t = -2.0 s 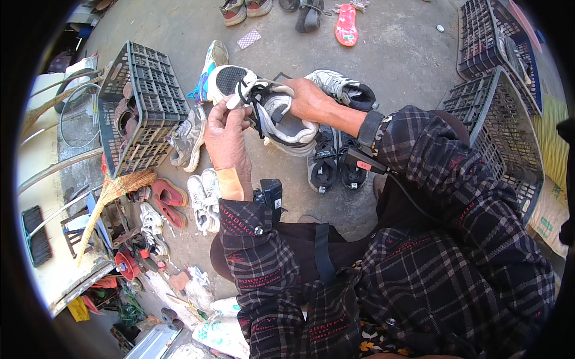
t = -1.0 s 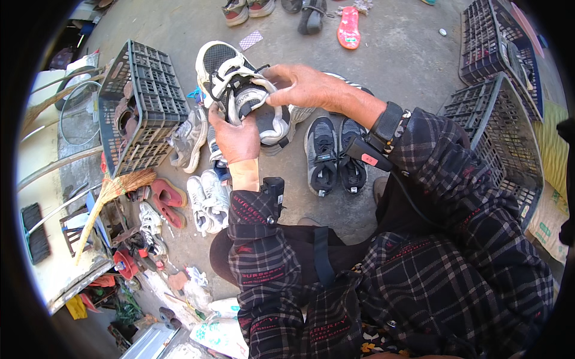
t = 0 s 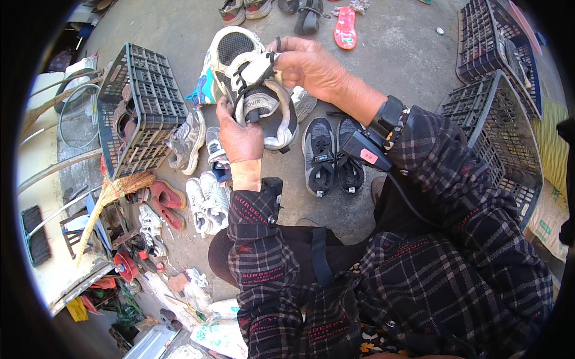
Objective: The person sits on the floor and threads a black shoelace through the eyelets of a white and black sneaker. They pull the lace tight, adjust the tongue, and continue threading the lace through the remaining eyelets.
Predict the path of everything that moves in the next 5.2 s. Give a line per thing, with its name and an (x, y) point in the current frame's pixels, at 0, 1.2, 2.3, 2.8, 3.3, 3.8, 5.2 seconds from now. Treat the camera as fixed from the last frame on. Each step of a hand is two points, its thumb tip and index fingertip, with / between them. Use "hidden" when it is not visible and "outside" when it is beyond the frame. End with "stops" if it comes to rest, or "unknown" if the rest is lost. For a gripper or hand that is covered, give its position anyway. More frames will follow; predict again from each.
white and black sneaker: (252, 85) (264, 94) (289, 93) (301, 94) (282, 96) (295, 107) (289, 102)
black shoelace: (256, 79) (259, 78) (273, 83) (232, 90) (272, 96) (273, 111) (257, 88)
white shoe brush: (256, 69) (270, 74) (278, 58) (285, 74) (293, 66) (267, 95) (278, 73)
left hand: (248, 117)/(224, 96) (253, 119)/(236, 95) (280, 105)/(266, 87) (190, 107)/(214, 105) (259, 119)/(266, 120) (287, 97)/(274, 92) (234, 100)/(234, 106)
right hand: (275, 62)/(270, 58) (270, 85)/(260, 69) (286, 44)/(266, 42) (281, 56)/(270, 60) (281, 48)/(267, 56) (264, 71)/(256, 75) (281, 67)/(269, 65)

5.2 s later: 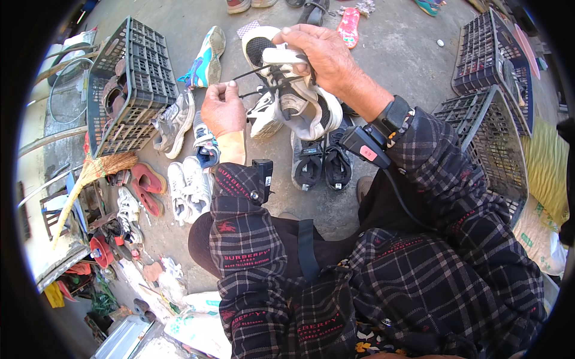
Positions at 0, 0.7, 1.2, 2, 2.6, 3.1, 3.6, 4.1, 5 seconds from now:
white and black sneaker: (289, 87) (313, 104) (304, 100) (304, 78) (301, 88) (307, 102) (287, 86) (314, 75) (322, 42)
black shoelace: (256, 72) hidden hidden (286, 71) (283, 68) (282, 79) (262, 64) (286, 49) (264, 75)
white shoe brush: (283, 57) (278, 66) (267, 71) (303, 16) (285, 31) (288, 31) hidden hidden (343, 24)
left hand: (231, 81)/(230, 88) (276, 77)/(267, 64) (264, 75)/(261, 76) (225, 75)/(210, 71) (282, 74)/(278, 78) (274, 74)/(262, 64) (249, 65)/(243, 63) (205, 82)/(207, 82) (205, 95)/(196, 99)
right hand: (287, 52)/(275, 47) (277, 49)/(275, 57) (271, 56)/(269, 66) (312, 9)/(315, 25) (298, 24)/(289, 32) (298, 25)/(290, 29) (289, 13)/(282, 16) outside outside

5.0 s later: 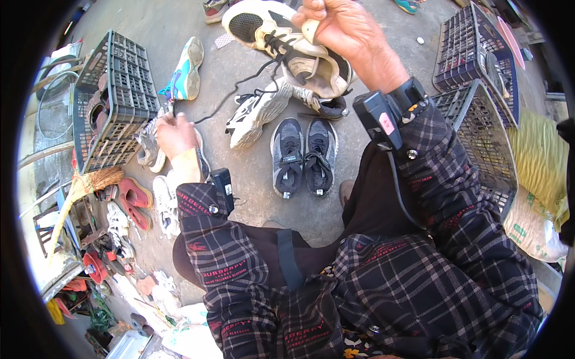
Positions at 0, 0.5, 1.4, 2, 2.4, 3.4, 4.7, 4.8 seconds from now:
white and black sneaker: (289, 49) (263, 65) (230, 61) (235, 62) (227, 61) (247, 66) (245, 91) (236, 94)
black shoelace: (238, 85) (250, 66) (226, 57) (227, 54) (221, 59) (243, 63) (243, 93) (234, 95)
white shoe brush: (310, 29) (293, 33) (257, 33) (255, 27) (253, 36) (294, 15) (286, 42) (276, 42)
left hand: (181, 109)/(174, 113) (242, 92)/(270, 75) (211, 82)/(216, 63) (224, 82)/(226, 64) (223, 87)/(229, 67) (239, 87)/(241, 69) (235, 123)/(239, 92) (227, 128)/(229, 95)
right hand: outside outside (260, 50)/(265, 44) (268, 40)/(273, 44) (262, 48)/(264, 41) (274, 45)/(270, 49) (285, 89)/(267, 72) (272, 93)/(259, 80)

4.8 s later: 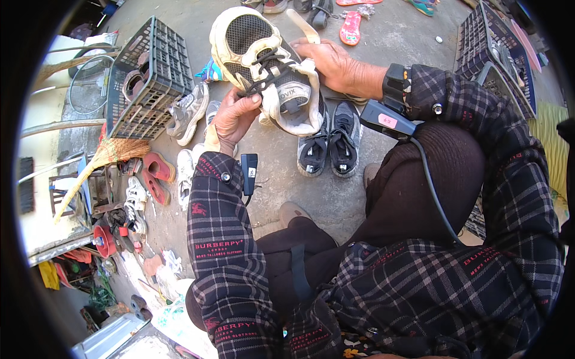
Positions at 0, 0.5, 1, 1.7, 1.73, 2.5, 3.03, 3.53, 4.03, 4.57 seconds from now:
white and black sneaker: (267, 69) (274, 61) (267, 33) (259, 86) (262, 94) (309, 139) (298, 135) (296, 137) (288, 137) (289, 138)
black shoelace: (265, 71) (259, 79) (260, 31) (245, 85) (248, 91) (298, 131) (293, 135) (293, 136) (290, 135) (291, 140)
white shoe brush: (305, 28) (290, 17) outside (259, 39) (259, 47) (320, 93) (325, 96) (320, 97) (319, 95) (319, 138)
left hand: (255, 96)/(261, 73) (254, 114)/(244, 103) (261, 59)/(253, 53) (248, 97)/(242, 101) (250, 102)/(245, 105) (295, 137)/(298, 136) (282, 143)/(279, 139) (262, 134)/(258, 135) (248, 140)/(267, 120) (254, 134)/(273, 117)
right hand: (298, 71)/(288, 60) (313, 53)/(302, 43) (295, 27)/(280, 14) (277, 68)/(264, 63) (282, 77)/(269, 71) (319, 109)/(317, 115) (319, 107)/(312, 115) (315, 106)/(308, 116) (306, 104)/(303, 111) (303, 132)/(298, 123)

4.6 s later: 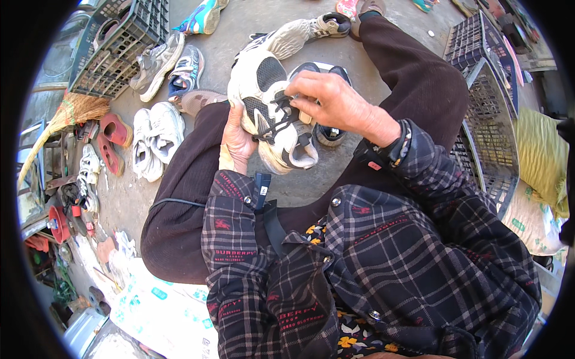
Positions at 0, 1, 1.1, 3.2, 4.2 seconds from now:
black shoelace: (279, 109) (281, 112) (282, 112) (289, 100) (315, 75)
white shoe brush: (305, 115) (304, 122) (301, 130) (304, 119) (303, 119)
right hand: (295, 102)/(291, 90) (305, 112)/(301, 107) (305, 114)/(303, 111) (313, 74)/(313, 70) (346, 23)/(339, 36)

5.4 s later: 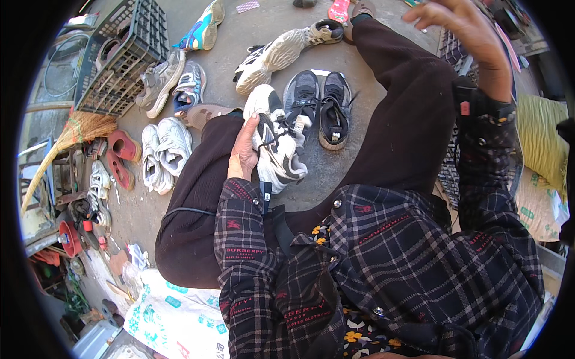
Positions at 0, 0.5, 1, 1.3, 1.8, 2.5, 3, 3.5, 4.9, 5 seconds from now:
white and black sneaker: (274, 136) (274, 137) (268, 134) (266, 135) (265, 135) (266, 135) (266, 136) (270, 136) (273, 120) (272, 118)
black shoelace: (281, 129) (284, 127) (271, 134) (271, 134) (270, 134) (272, 135) (272, 135) (276, 135) (280, 118) (279, 115)
white shoe brush: (300, 125) (299, 125) (288, 140) (286, 142) (283, 144) (284, 145) (286, 145) (289, 147) (300, 133) (302, 129)
left hand: (256, 115)/(265, 113) (254, 114)/(265, 112) (244, 119)/(242, 123) (242, 122)/(241, 125) (243, 125)/(240, 125) (244, 126)/(242, 126) (247, 128)/(243, 128) (260, 131)/(248, 128) (263, 118)/(257, 120) (264, 117)/(256, 119)
right hand: (413, 17)/outside (495, 40)/(489, 24) (443, 38)/(444, 28) (348, 10)/(355, 6) (326, 13)/(333, 10) (319, 11)/(326, 9) (316, 9)/(323, 8) outside (307, 131)/(313, 122) (304, 123)/(308, 117)

